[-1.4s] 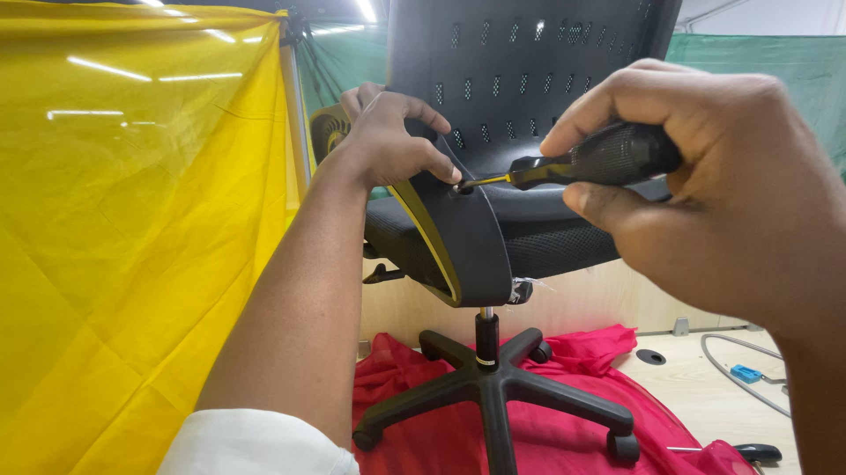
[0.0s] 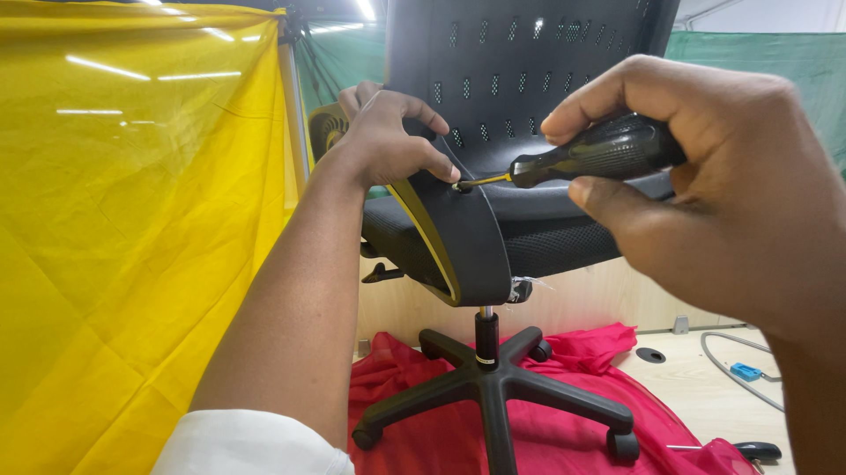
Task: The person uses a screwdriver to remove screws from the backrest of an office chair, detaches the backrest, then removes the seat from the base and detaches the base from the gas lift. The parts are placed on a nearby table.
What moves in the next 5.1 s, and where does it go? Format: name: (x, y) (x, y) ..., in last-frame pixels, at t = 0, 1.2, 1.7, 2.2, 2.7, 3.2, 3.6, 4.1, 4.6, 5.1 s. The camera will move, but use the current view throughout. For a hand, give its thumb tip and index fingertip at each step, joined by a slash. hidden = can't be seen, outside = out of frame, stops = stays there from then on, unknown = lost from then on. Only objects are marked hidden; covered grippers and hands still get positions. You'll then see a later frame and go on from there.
right hand: (579, 184)/(564, 132) (587, 152)/(606, 104) (602, 150)/(616, 118) (589, 150)/(610, 117) (587, 171)/(602, 134) (592, 161)/(607, 129) (587, 168)/(602, 121) (583, 159)/(609, 115) (577, 168)/(596, 131) (574, 173)/(580, 120)

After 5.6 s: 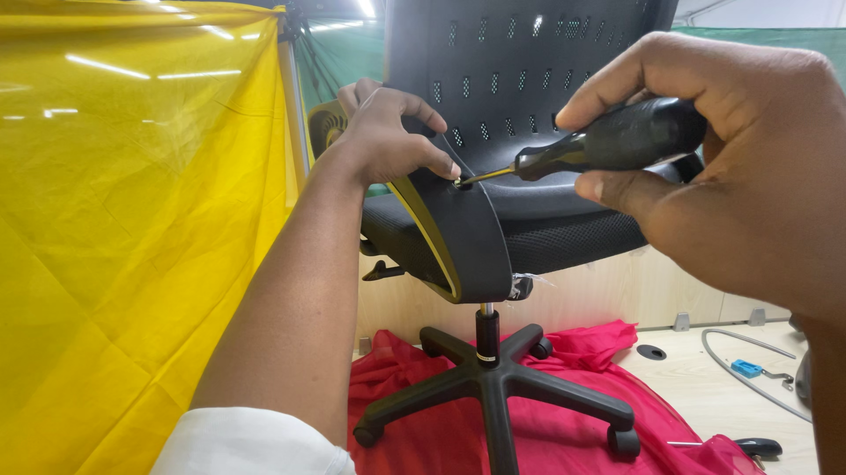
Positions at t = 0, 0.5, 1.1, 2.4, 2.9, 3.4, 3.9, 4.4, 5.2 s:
black-handled screwdriver: (584, 148) (587, 148) (592, 152) (586, 148) (585, 150) (583, 150) (580, 159) (571, 135) (587, 140)
right hand: (587, 177)/(582, 121) (600, 165)/(592, 128) (603, 179)/(599, 119) (583, 165)/(594, 125) (580, 173)/(593, 123) (577, 172)/(573, 127) (575, 192)/(567, 138) (569, 158)/(631, 69) (609, 151)/(672, 61)

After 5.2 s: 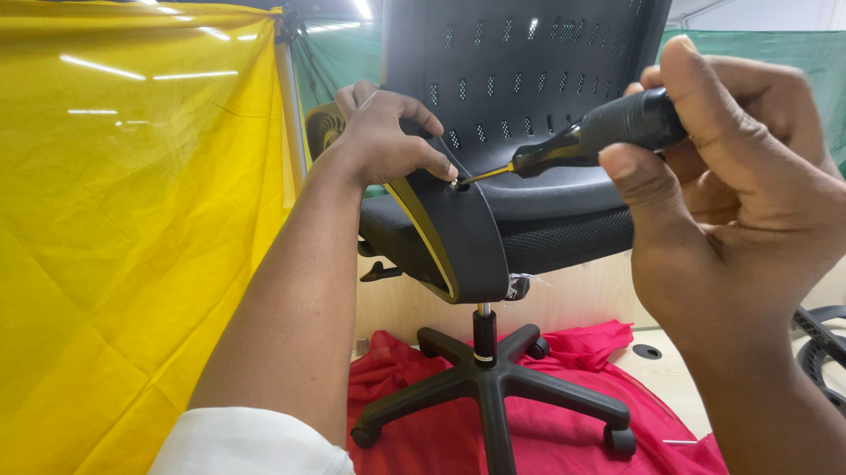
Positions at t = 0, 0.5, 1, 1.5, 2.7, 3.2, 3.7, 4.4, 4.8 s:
black-handled screwdriver: (582, 140) (583, 145) (579, 147) (580, 158) (578, 170) (572, 173) (568, 181) (568, 174) (565, 181)
right hand: (603, 150)/(665, 61) (622, 164)/(682, 78) (619, 169)/(680, 81) (600, 125)/(619, 125) (588, 176)/(592, 143) (569, 182)/(571, 156) (577, 203)/(570, 162) (579, 200)/(578, 146) (564, 215)/(553, 184)

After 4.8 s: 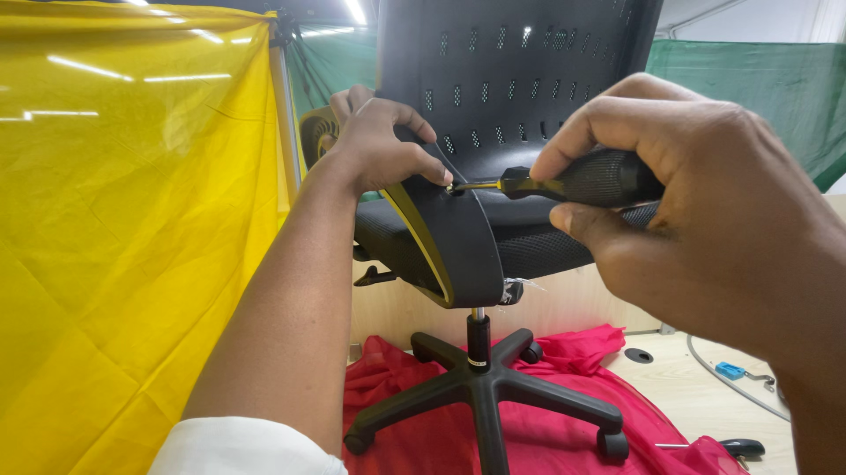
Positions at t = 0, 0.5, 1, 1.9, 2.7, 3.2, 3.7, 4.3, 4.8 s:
black-handled screwdriver: (566, 179) (570, 174) (575, 174) (580, 169) (569, 176) (553, 175) stops
black perforated chair backrest: (514, 84) (514, 84) (514, 84) (509, 91) (486, 94) (495, 136) stops
black chair seat with armrests: (526, 240) (526, 240) (526, 240) (526, 240) (526, 240) (526, 240) (513, 227) stops
left hand: (443, 185)/(430, 140) (445, 187)/(431, 140) (443, 189)/(430, 140) (421, 107)/(380, 65) (418, 120)/(364, 112) (374, 139)/(346, 151) (383, 158)/(425, 174) stops
right hand: (565, 214)/(553, 182) (584, 213)/(573, 170) (593, 201)/(580, 156) (590, 169)/(597, 147) (569, 174)/(582, 154) (559, 175)/(573, 155) (560, 174)/(573, 155) (562, 165)/(574, 140) (560, 168)/(573, 145)

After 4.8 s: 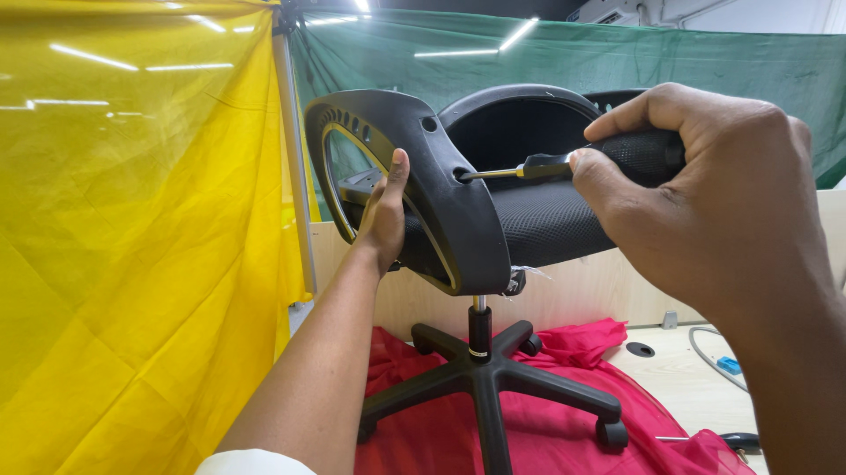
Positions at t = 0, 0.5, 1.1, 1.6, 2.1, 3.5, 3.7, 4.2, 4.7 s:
black-handled screwdriver: (579, 162) (577, 163) (586, 161) (644, 120) (643, 154) (753, 172) (787, 182) (842, 326) outside
black perforated chair backrest: (520, 123) (520, 123) (520, 123) (520, 123) (520, 123) (511, 139) (506, 170) (506, 170) hidden
black chair seat with armrests: (527, 220) (528, 221) (529, 222) (532, 226) (533, 219) (513, 222) (506, 228) stops
left hand: (395, 148)/(437, 161) (410, 149)/(390, 162) (425, 154)/(437, 162) (433, 160)/(446, 166) (425, 175)/(404, 171) (418, 181)/(387, 131) (500, 182)/(499, 159) (569, 295)/(573, 290) (567, 434)/(567, 427)
right hand: (589, 160)/(603, 135) (587, 160)/(602, 136) (601, 155)/(615, 130) (648, 94)/(715, 54) (658, 127)/(717, 113) (772, 157)/(818, 148) (810, 165)/outside (832, 293)/outside (715, 471)/outside

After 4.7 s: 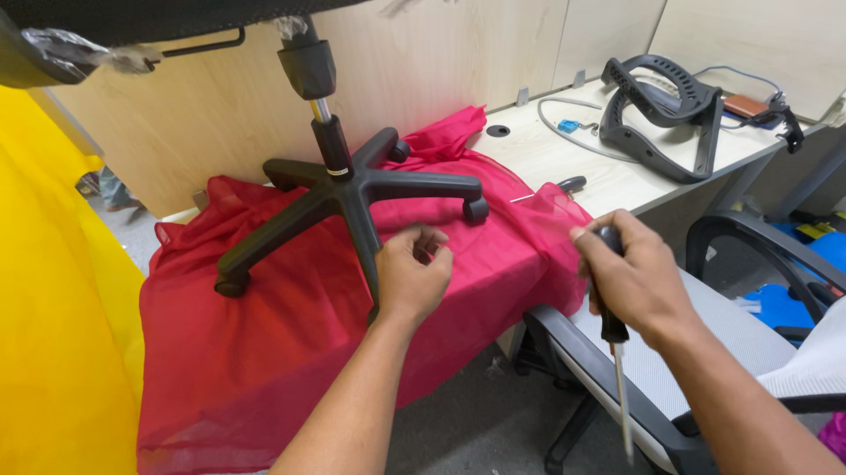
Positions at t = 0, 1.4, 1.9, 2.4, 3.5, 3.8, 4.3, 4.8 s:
black-handled screwdriver: (615, 338) (551, 440) (532, 439) (533, 445) (534, 449) (534, 452) (534, 441) (534, 405)
small silver screw: outside outside outside outside (475, 436) (484, 456) (487, 435) (486, 389)
left hand: (443, 248)/(443, 242) (472, 417)/(470, 412) (472, 430)/(471, 425) (475, 439)/(475, 431) (491, 462)/(481, 453) (486, 462)/(482, 459) (489, 439)/(487, 434) (488, 391)/(486, 384)
right hand: (577, 234)/(584, 247) (524, 404)/(525, 403) (509, 408)/(511, 406) (515, 419)/(516, 415) (517, 424)/(517, 421) (516, 427)/(517, 424) (512, 415)/(513, 413) (508, 377)/(511, 371)

